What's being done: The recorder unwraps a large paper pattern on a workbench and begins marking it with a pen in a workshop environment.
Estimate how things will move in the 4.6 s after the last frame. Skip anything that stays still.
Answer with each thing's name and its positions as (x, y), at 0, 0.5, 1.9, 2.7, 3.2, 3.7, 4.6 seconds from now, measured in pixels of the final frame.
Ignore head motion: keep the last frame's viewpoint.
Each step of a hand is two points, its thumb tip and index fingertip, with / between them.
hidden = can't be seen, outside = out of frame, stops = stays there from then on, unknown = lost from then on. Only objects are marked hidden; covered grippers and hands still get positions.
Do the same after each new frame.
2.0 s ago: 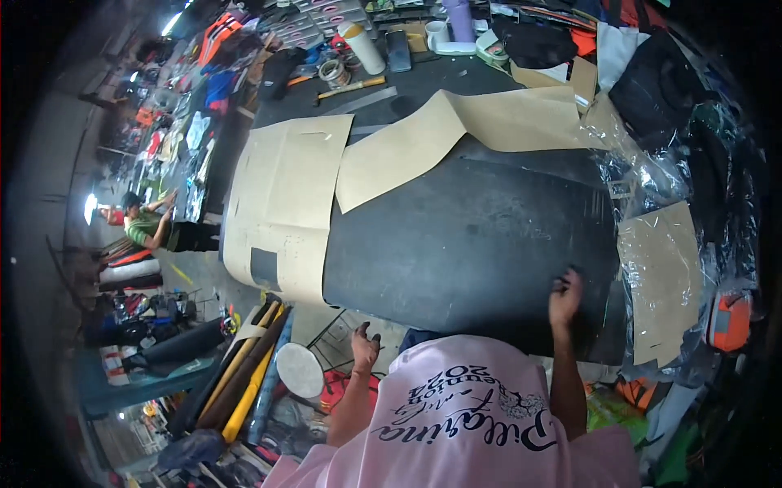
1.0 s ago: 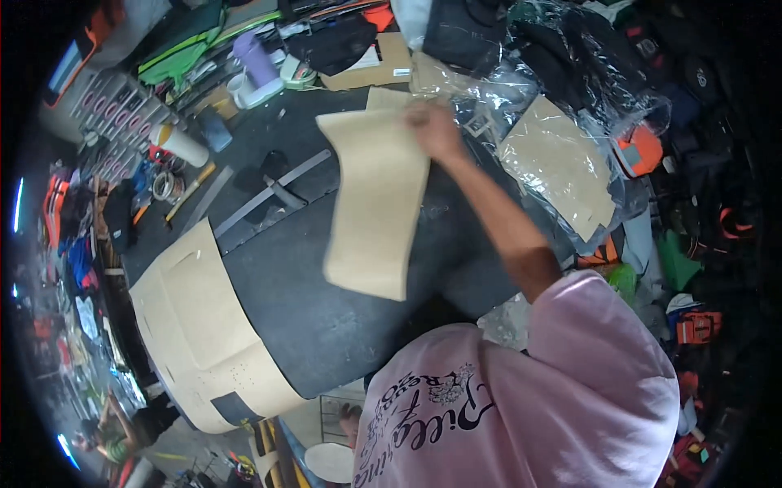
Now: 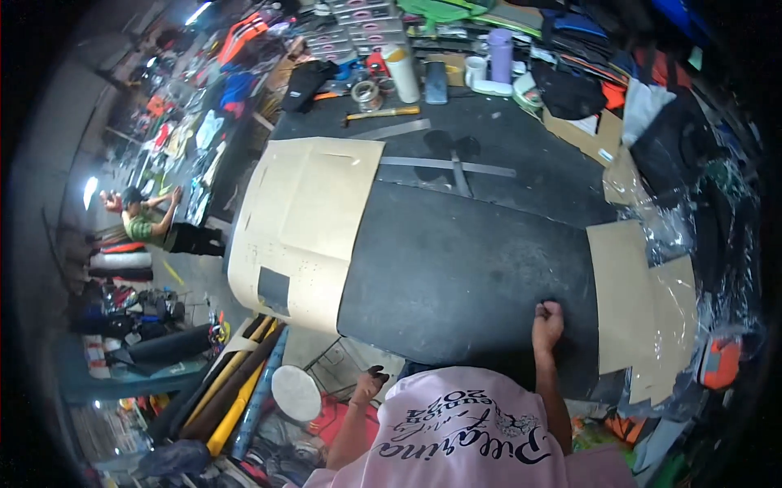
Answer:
large tan paper pattern with square cutout: (303, 222) (303, 222) (293, 207) (326, 184) stops
utility knife: (461, 176) (461, 176) (461, 176) (461, 176) (461, 176) (467, 183) (489, 201)
left hand: (387, 375)/(383, 367) (378, 360)/(383, 350) (292, 176)/(290, 170) (416, 174)/(417, 158) (417, 168)/(414, 158) (457, 190)/(449, 161) (440, 189)/(419, 162)
right hand: (541, 305)/(547, 303) (532, 226)/(552, 221) (529, 229)/(549, 223) unknown

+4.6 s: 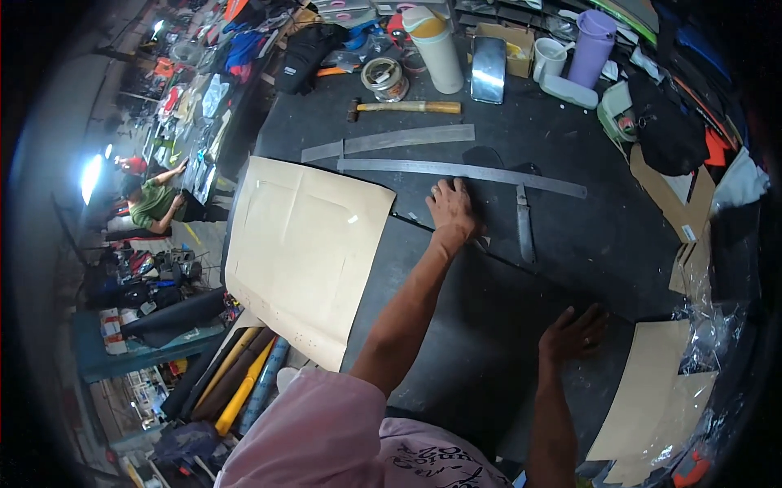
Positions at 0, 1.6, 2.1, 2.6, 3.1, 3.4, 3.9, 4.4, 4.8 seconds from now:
utility knife: (524, 226) (524, 226) (556, 231) (556, 242) stops
white oblong case: (569, 91) (569, 91) (569, 91) (569, 91) (569, 91) (569, 91) (577, 111) (553, 117) (553, 117)
left hand: (479, 227)/(456, 183) outside (588, 255)/(568, 253) (575, 210)/(581, 191) (631, 152)/(622, 130) (609, 149)/(605, 120) (573, 140)/(573, 103) (603, 128)/(598, 116) (586, 155)/(583, 148)

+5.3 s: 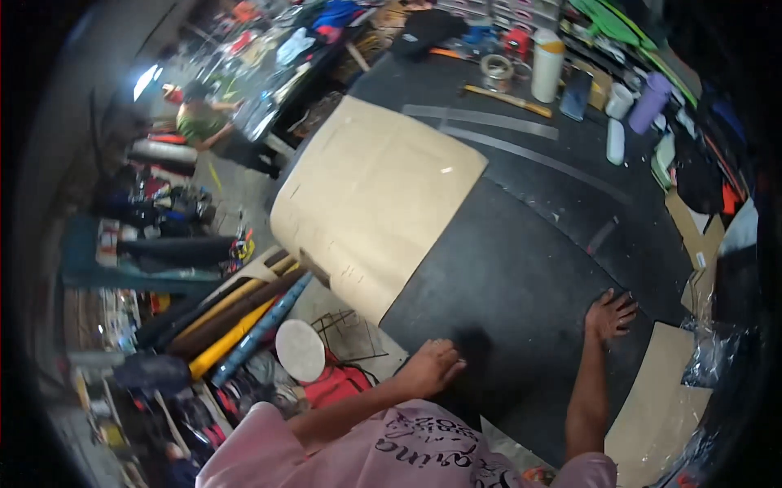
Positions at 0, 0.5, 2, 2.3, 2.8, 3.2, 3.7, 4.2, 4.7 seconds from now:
large tan paper pattern with square cutout: (370, 201) (370, 201) (387, 211) (381, 208) (371, 194) (381, 183) (375, 190) stops
small white marking pen: (555, 267) (412, 382) hidden hidden hidden hidden hidden hidden hidden
left hand: (463, 367)/(456, 364) (405, 390)/(406, 382) (287, 226)/(282, 223) (289, 226)/(287, 227) (281, 206)/(284, 205) (298, 178)/(300, 176) (293, 184)/(296, 175) (294, 193)/(293, 184) (288, 193)/(291, 184)
right hand: (612, 289)/(632, 292) (443, 378)/(431, 370) (413, 335)/(416, 342) (395, 329)/(398, 340) (387, 319)/(385, 327) (411, 279)/(407, 287) (411, 287)/(412, 293) (412, 295)/(414, 303) (413, 295)/(414, 304)

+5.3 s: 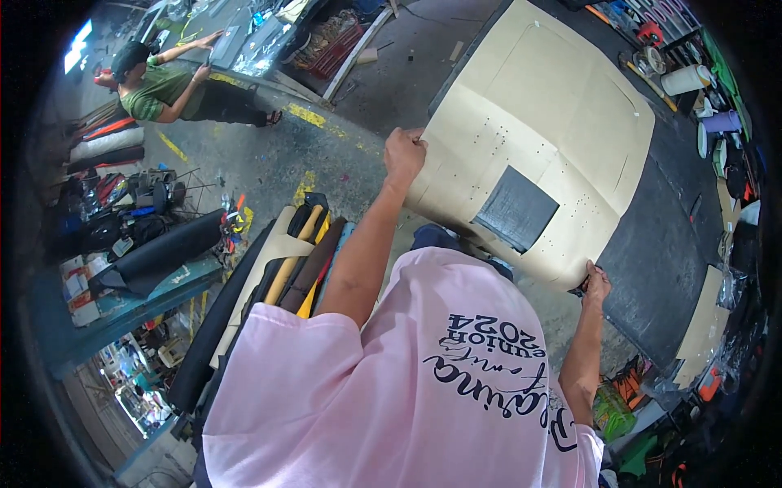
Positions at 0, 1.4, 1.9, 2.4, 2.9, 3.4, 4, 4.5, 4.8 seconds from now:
small white marking pen: hidden hidden hidden (593, 271) (587, 266) (588, 267) (580, 274) (566, 306) hidden
right hand: (590, 260)/(592, 268) (577, 259)/(578, 268) (580, 262)/(582, 269) (593, 266)/(589, 268) (589, 268)/(589, 265) (589, 270)/(590, 265) (583, 274)/(584, 272) (571, 297)/(568, 296) (566, 287)/(564, 291)

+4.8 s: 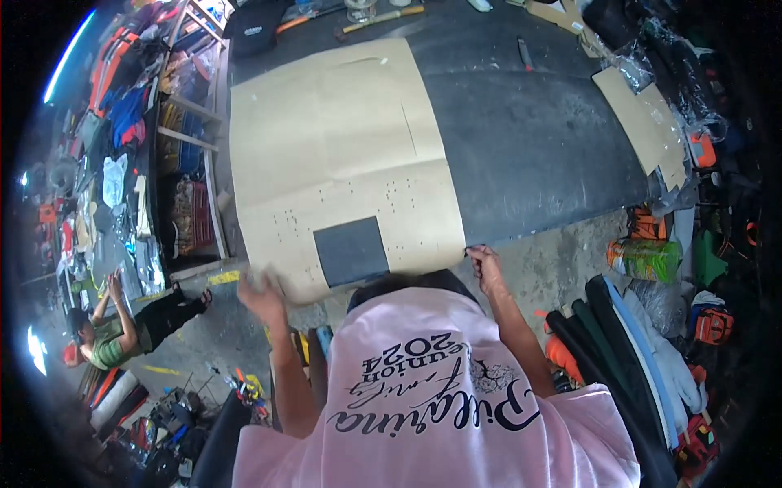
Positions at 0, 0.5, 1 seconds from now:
large tan paper pattern with square cutout: (342, 171) (345, 172) (363, 175)
left hand: (264, 275)/(242, 273) (262, 282)/(268, 282) (289, 294)/(267, 292)
right hand: (469, 249)/(472, 252) (453, 257)/(468, 254) (495, 216)/(501, 227)

